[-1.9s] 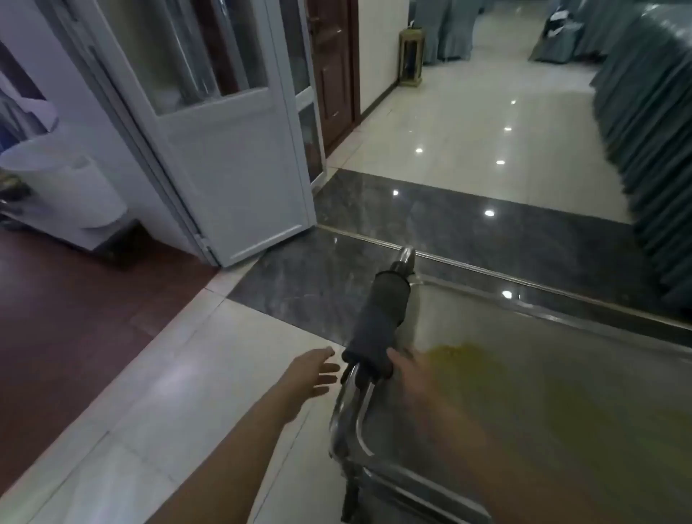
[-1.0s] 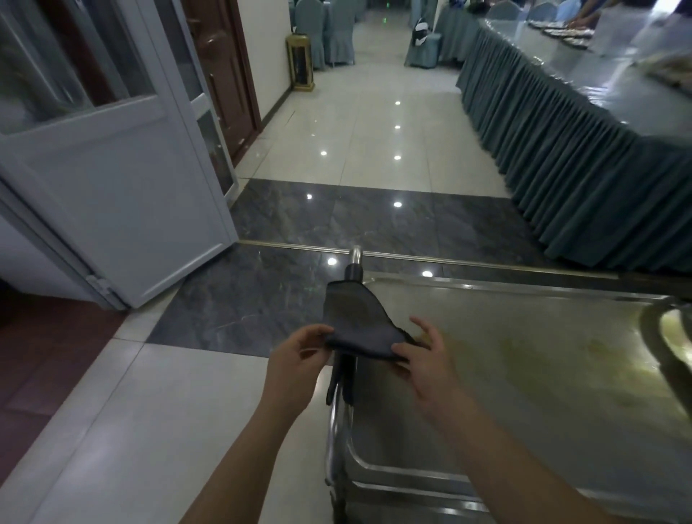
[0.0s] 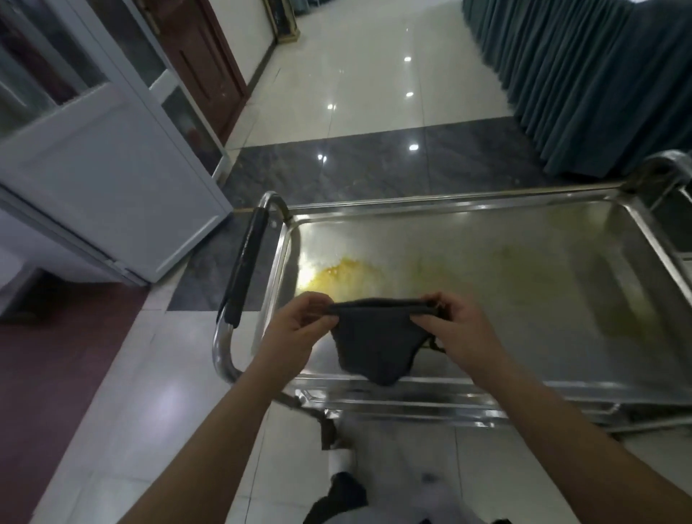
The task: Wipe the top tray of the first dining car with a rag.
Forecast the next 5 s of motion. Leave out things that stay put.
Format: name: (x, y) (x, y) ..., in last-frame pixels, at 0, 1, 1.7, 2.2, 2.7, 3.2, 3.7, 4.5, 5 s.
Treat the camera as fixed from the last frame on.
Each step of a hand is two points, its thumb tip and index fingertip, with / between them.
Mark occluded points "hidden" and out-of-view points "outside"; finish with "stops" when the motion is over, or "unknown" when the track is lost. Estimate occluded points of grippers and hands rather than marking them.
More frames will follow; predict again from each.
dark gray rag with yellow trim: (378, 338) (414, 360) (414, 360) (418, 361) (427, 381) (355, 387) (301, 352) (291, 350) (294, 346)
left hand: (332, 321)/(336, 309) (379, 329)/(377, 319) (432, 373)/(412, 335) (396, 389)/(399, 351) (411, 393)/(414, 381) (327, 391)/(323, 356) (285, 352)/(285, 321) (309, 356)/(303, 326) (314, 345)/(304, 322)
right hand: (414, 319)/(415, 311) (438, 339)/(441, 334) (442, 345)/(450, 327) (486, 419)/(484, 392) (443, 412)/(439, 359) (371, 366)/(375, 360) (327, 348)/(325, 332) (373, 337)/(384, 320) (379, 341)/(385, 317)

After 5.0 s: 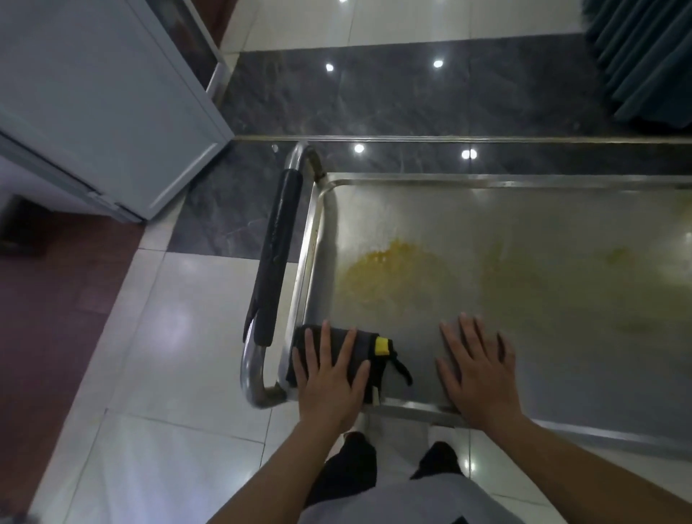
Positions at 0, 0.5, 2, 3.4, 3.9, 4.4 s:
dark gray rag with yellow trim: (337, 362) (351, 232) (379, 376) (393, 377) (387, 358) (375, 242)
left hand: (362, 360)/(347, 327) (372, 229)/(358, 205) (404, 381)/(389, 340) (398, 406)/(412, 379) (424, 370)/(417, 331) (411, 247)/(410, 223)
right hand: (442, 361)/(448, 327) (441, 360)/(449, 323) (453, 361)/(448, 328) (527, 405)/(510, 380) (510, 410)/(496, 344) (505, 406)/(533, 336)

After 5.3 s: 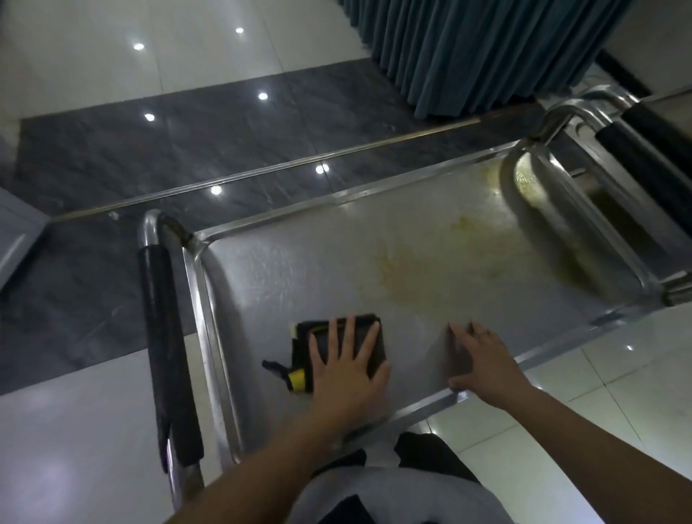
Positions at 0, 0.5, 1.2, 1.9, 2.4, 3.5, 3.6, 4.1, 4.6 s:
dark gray rag with yellow trim: (337, 352) (335, 304) (364, 284) (422, 382) (397, 302) (447, 293) (447, 321) (402, 255) (389, 221)
left hand: (388, 360)/(375, 321) (378, 302)/(365, 272) (407, 289)/(396, 257) (464, 392)/(440, 354) (437, 297)/(414, 271) (492, 311)/(478, 277) (495, 350)/(477, 318) (434, 262)/(414, 233) (425, 223)/(398, 199)
right hand: (446, 381)/(454, 318) (446, 377)/(452, 317) (447, 376)/(454, 320) (515, 347)/(498, 302) (517, 348)/(511, 310) (515, 348)/(512, 311) (516, 349)/(512, 311) (517, 346)/(513, 311) (522, 344)/(511, 312)

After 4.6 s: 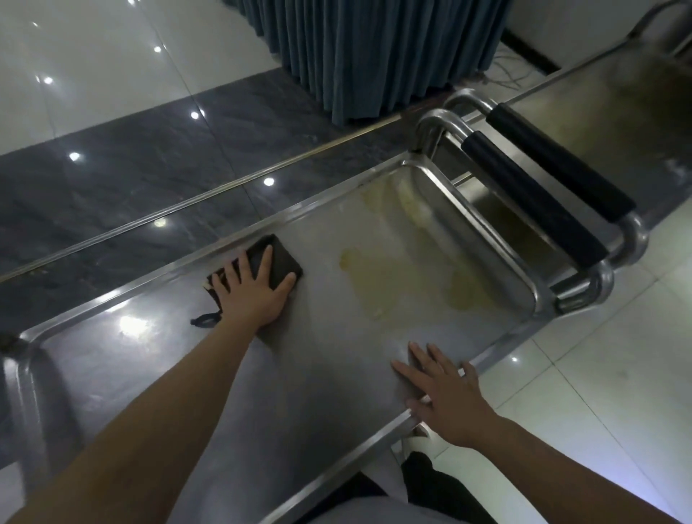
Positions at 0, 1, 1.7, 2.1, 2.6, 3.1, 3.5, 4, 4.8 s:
dark gray rag with yellow trim: (254, 277) (406, 378) (305, 239) (323, 233) (434, 352) (355, 211) (395, 224) (459, 331) (489, 330)
left hand: (292, 273)/(266, 247) (445, 378)/(419, 344) (341, 233)/(319, 215) (359, 228)/(338, 209) (474, 374)/(466, 344) (384, 210)/(365, 191) (424, 226)/(408, 203) (493, 345)/(476, 306) (525, 336)/(492, 304)
right hand: (408, 394)/(395, 357) (496, 352)/(480, 346) (498, 371)/(493, 364) (502, 339)/(504, 299) (499, 340)/(508, 300) (502, 341)/(509, 303) (501, 342)/(507, 306) (521, 325)/(509, 319) (528, 208)/(520, 162)

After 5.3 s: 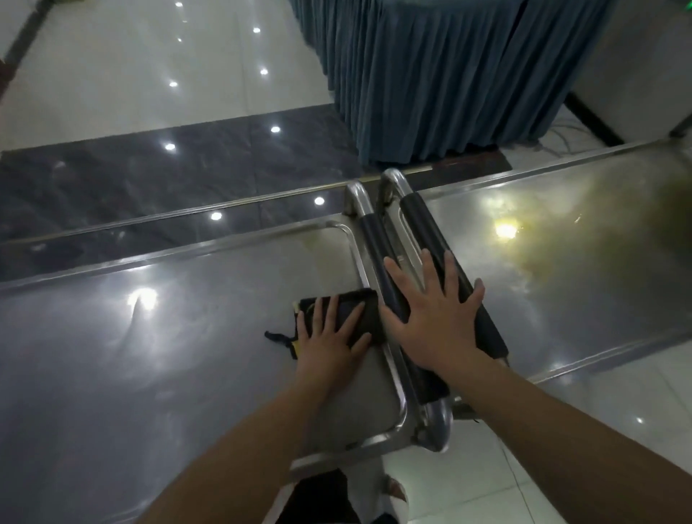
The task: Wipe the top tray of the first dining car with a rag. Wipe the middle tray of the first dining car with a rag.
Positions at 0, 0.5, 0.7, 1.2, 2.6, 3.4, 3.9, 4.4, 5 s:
dark gray rag with yellow trim: (336, 322) (317, 236) (336, 275) (344, 320) (265, 456) outside outside outside (352, 425)
left hand: (367, 331)/(358, 298) (347, 242)/(336, 221) (365, 284)/(358, 255) (366, 339)/(369, 305) (287, 507)/(287, 450) outside outside outside (259, 449)/(249, 422)
right hand: (383, 304)/(394, 254) (386, 302)/(394, 252) (384, 301)/(393, 252) (387, 304)/(382, 276) (349, 419)/(347, 385) outside outside outside (349, 438)/(342, 411)

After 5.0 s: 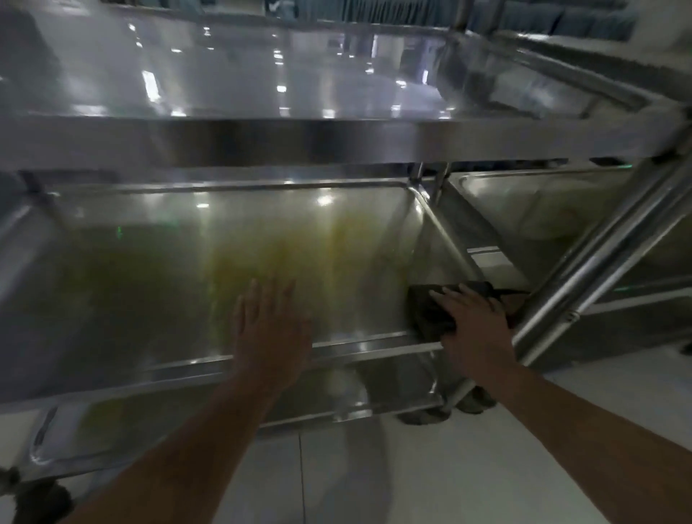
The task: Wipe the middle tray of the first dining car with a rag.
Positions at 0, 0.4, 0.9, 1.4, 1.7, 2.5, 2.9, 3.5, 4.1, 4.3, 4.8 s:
dark gray rag with yellow trim: (449, 310) (445, 323) (482, 242) (458, 347) (452, 330) (397, 353) (369, 281) (362, 385) (338, 273) (346, 278) (325, 360)
left hand: (304, 317)/(288, 286) (317, 310)/(297, 271) (311, 335)/(292, 286) (312, 334)/(293, 290) (317, 346)/(297, 299) (303, 340)/(294, 313) (296, 336)/(292, 311) (185, 339)/(174, 309) (190, 354)/(186, 326) (212, 359)/(205, 334) (212, 363)/(204, 332)
right hand: (444, 332)/(430, 293) (428, 341)/(422, 312) (498, 223)/(488, 210) (450, 373)/(431, 335) (425, 343)/(418, 306) (379, 377)/(363, 331) (336, 295)/(337, 268) (329, 416)/(322, 366) (303, 284)/(314, 257) (317, 289)/(322, 263) (302, 384)/(294, 342)

